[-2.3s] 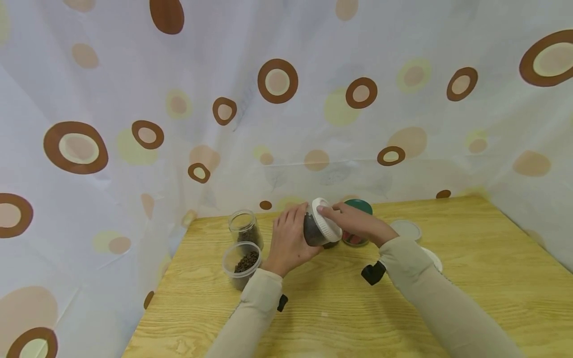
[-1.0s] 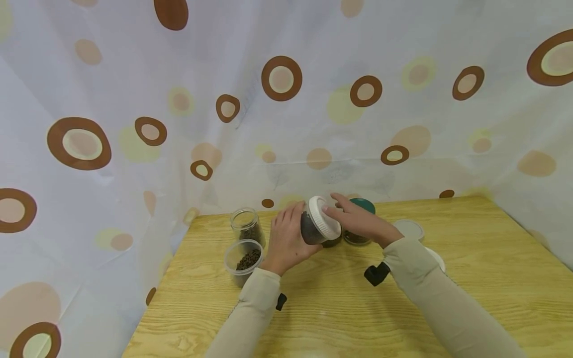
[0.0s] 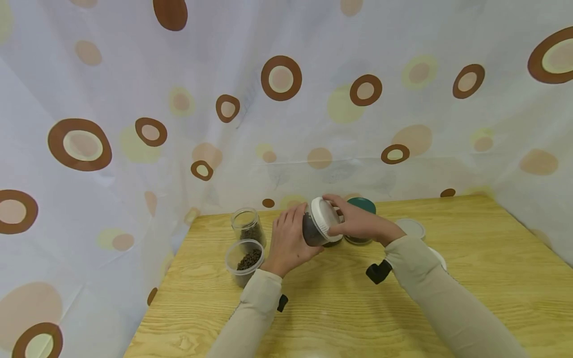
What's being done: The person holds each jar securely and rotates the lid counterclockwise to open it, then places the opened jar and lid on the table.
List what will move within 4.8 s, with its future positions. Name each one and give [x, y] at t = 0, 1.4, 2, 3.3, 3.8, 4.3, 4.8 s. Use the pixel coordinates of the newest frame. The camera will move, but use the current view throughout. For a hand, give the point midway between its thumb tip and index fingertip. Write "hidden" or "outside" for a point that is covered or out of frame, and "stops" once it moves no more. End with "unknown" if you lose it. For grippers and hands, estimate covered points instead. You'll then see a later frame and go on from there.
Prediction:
clear plastic jar of dark pellets: [312, 228] [317, 228] [317, 228] [293, 266] [269, 305] [254, 312] [252, 304]
white plastic lid: [326, 219] [330, 219] [330, 218] [351, 206] [352, 209] [351, 210] [351, 215]
left hand: [322, 223] [324, 223] [324, 223] [274, 264] [253, 294] [247, 305] [245, 302]
right hand: [330, 212] [330, 204] [330, 206] [352, 192] [354, 195] [353, 197] [352, 201]

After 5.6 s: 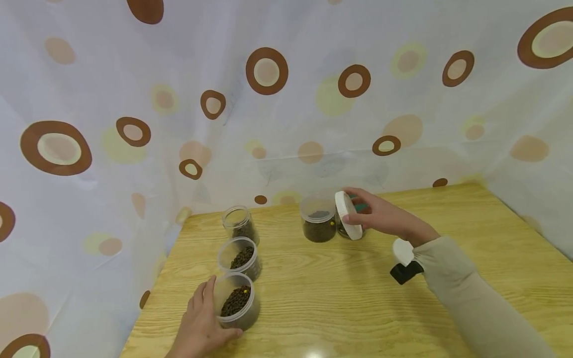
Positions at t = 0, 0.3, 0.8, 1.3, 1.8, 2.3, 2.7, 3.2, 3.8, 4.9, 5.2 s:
white plastic lid: [348, 215] [361, 216] [396, 237] [410, 272] [417, 292] [426, 291] [430, 291] stops
left hand: [238, 295] [239, 276] [276, 257] [286, 261] [285, 266] [287, 269] [288, 269] [289, 266] [302, 221] [355, 200] [362, 203]
right hand: [348, 201] [361, 204] [391, 223] [406, 267] [409, 284] [418, 284] [420, 283] [413, 261] [390, 243] [379, 243] [382, 244]

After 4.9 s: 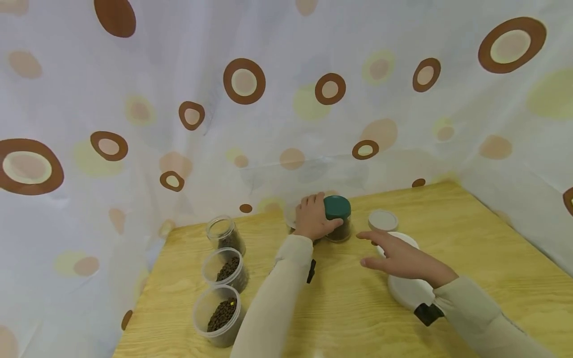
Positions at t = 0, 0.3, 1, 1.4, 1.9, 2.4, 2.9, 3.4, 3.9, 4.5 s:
glass jar with green lid: [338, 226] [339, 226] [343, 226] [342, 227] [325, 203] [298, 206] [296, 210] [297, 212] stops
green jar lid: [337, 207] [339, 207] [342, 207] [342, 206] [318, 182] [295, 188] [295, 193] [297, 196] [304, 194] [309, 201]
left hand: [337, 204] [344, 206] [345, 206] [347, 204] [325, 181] [302, 186] [300, 191] [302, 193] [306, 201] [308, 205]
right hand: [360, 244] [363, 245] [369, 244] [375, 241] [358, 227] [321, 184] [295, 192] [297, 192] [308, 187] [310, 189]

